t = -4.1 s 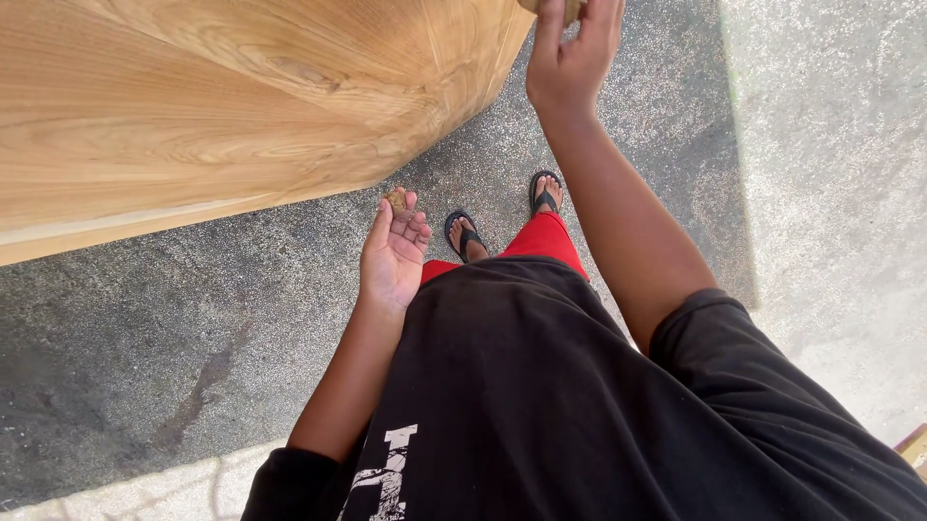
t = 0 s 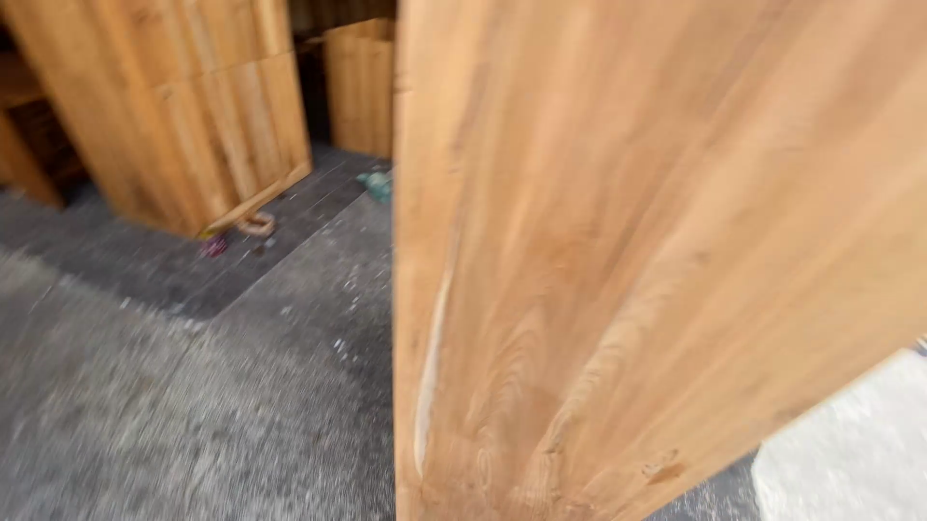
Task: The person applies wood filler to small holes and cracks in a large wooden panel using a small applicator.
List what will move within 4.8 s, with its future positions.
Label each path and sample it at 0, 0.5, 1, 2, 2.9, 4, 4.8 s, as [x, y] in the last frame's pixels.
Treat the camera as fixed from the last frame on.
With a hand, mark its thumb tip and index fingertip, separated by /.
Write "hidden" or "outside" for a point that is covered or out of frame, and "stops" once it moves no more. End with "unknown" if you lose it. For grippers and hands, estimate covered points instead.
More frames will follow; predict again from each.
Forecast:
small flat tan applicator: hidden hidden hidden outside outside outside [314, 517]

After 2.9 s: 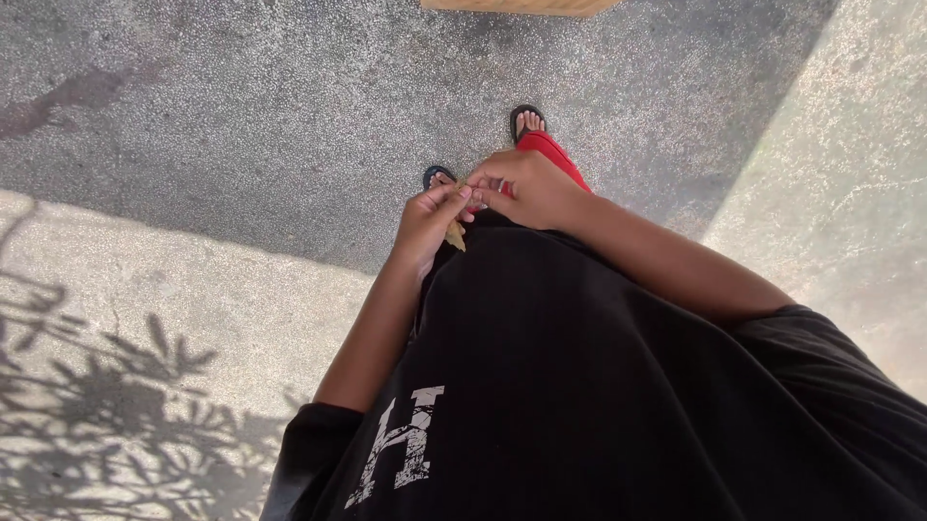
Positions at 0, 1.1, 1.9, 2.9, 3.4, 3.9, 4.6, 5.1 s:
small flat tan applicator: [455, 236] [346, 25] outside outside outside outside hidden hidden
left hand: [466, 191]/[469, 193] outside outside outside outside outside outside outside
right hand: [476, 194]/[471, 192] outside outside outside outside outside outside/[280, 3] outside

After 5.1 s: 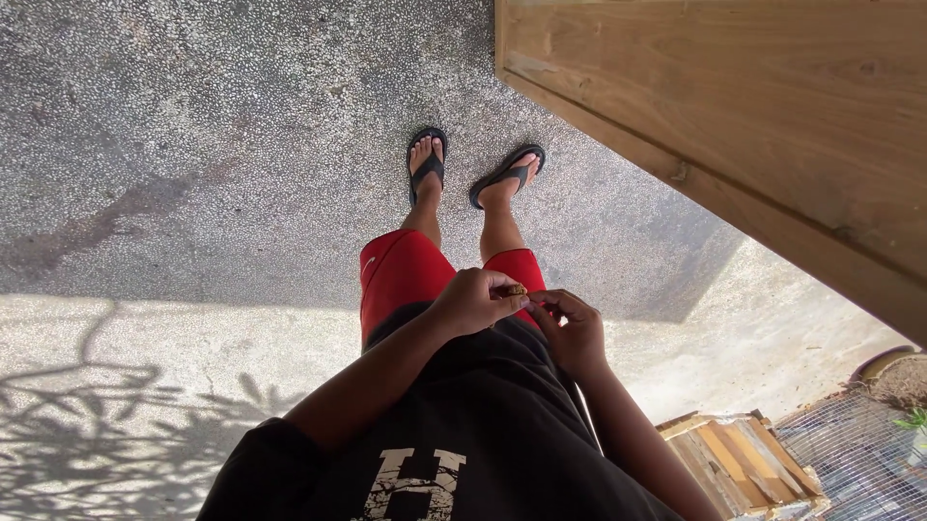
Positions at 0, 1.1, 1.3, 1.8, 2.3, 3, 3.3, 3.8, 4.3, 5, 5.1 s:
lump of brown wood filler: [516, 291] [519, 271] [519, 269] [537, 267] [569, 214] [470, 73] [505, 64] stops
small flat tan applicator: hidden [489, 309] [488, 306] [503, 304] [525, 254] [421, 93] [466, 63] [466, 54] [466, 48] stops
left hand: [522, 304]/[518, 292] [522, 288]/[520, 287] [522, 286]/[521, 286] [540, 284]/[537, 286] [568, 237]/[563, 235] [467, 92]/[460, 103] [501, 75]/[497, 80] [505, 62]/[493, 64] [496, 59]/[491, 67] stops
right hand: [523, 307]/[528, 298] [531, 288]/[534, 281] [536, 285]/[536, 277] [555, 283]/[555, 277] [584, 229]/[589, 220] [474, 92]/[480, 85] [504, 80]/[509, 77] [500, 70]/[503, 70] [489, 75]/[495, 75] [498, 72]/[498, 73] [502, 76]/[503, 77]

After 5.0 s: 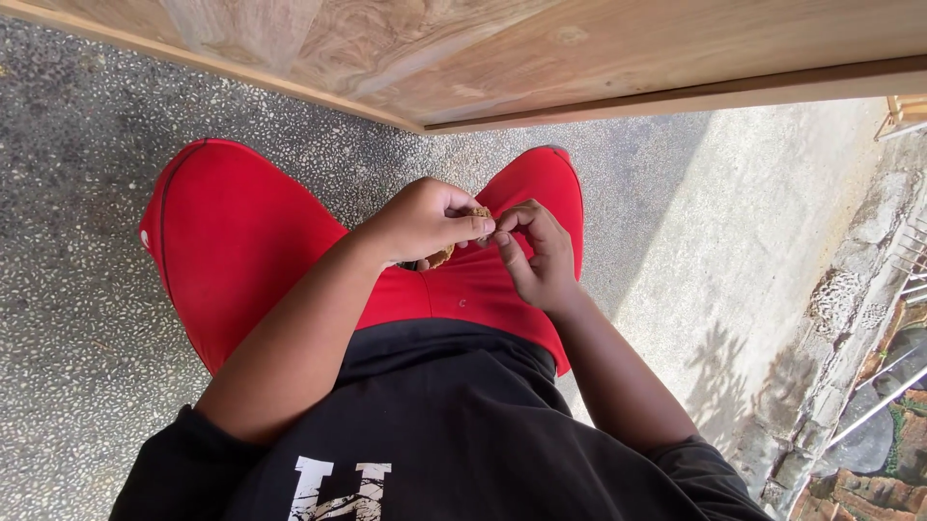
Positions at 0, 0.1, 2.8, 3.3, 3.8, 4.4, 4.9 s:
lump of brown wood filler: [479, 214] [478, 208] hidden [468, 197] [463, 198] [468, 200] [468, 206]
left hand: [483, 229]/[482, 225] [482, 228]/[482, 230] [481, 236]/[471, 249] [471, 208]/[451, 218] [465, 211]/[443, 223] [470, 214]/[457, 208] [465, 210]/[457, 223]
right hand: [499, 228]/[499, 228] [506, 222]/[506, 221] [530, 241]/[537, 242] [520, 214]/[522, 215] [507, 204]/[511, 198] [520, 199]/[523, 196] [613, 98]/[616, 108]

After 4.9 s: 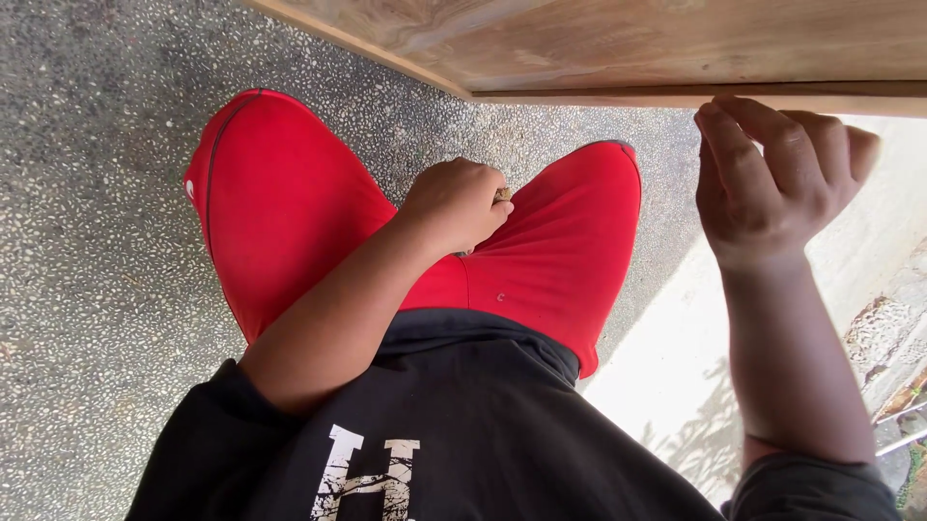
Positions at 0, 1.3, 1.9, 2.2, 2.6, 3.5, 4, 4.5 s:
lump of brown wood filler: [503, 194] [487, 194] [492, 196] [491, 198] [490, 197] [483, 200] [481, 201] [509, 164]
left hand: [499, 199]/[488, 212] [486, 202]/[474, 211] [488, 204]/[477, 218] [486, 204]/[477, 216] [485, 206]/[474, 217] [479, 206]/[470, 223] [476, 206]/[471, 221] [517, 177]/[518, 165]
right hand: [703, 90]/[706, 103] [720, 73]/[723, 64] [725, 82]/[727, 68] [732, 93]/[754, 76] [786, 99]/[794, 104] [727, 106]/[737, 63] [759, 106]/[799, 67] [524, 200]/[539, 171]

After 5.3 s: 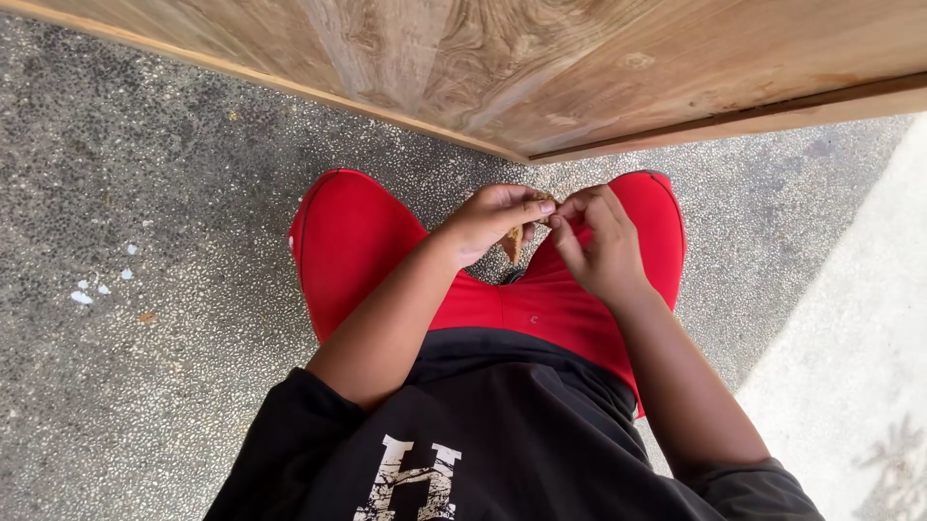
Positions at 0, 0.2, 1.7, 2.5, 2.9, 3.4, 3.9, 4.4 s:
lump of brown wood filler: [545, 203] [543, 206] [548, 201] [540, 205] [498, 163] [499, 166] [541, 205] [550, 206]
small flat tan applicator: [513, 243] [511, 243] [519, 249] [512, 254] [479, 215] [479, 217] [510, 250] [521, 252]
left hand: [549, 209]/[552, 216] [544, 201]/[549, 208] [555, 209]/[563, 215] [545, 214]/[558, 214] [501, 172]/[513, 164] [504, 173]/[513, 165] [552, 218]/[555, 214] [556, 212]/[561, 214]
right hand: [552, 217]/[563, 216] [564, 216]/[570, 215] [757, 99]/[739, 75] [803, 103]/[846, 89] [701, 174]/[737, 188] [600, 191]/[605, 191] [550, 224]/[555, 213] [567, 214]/[569, 213]

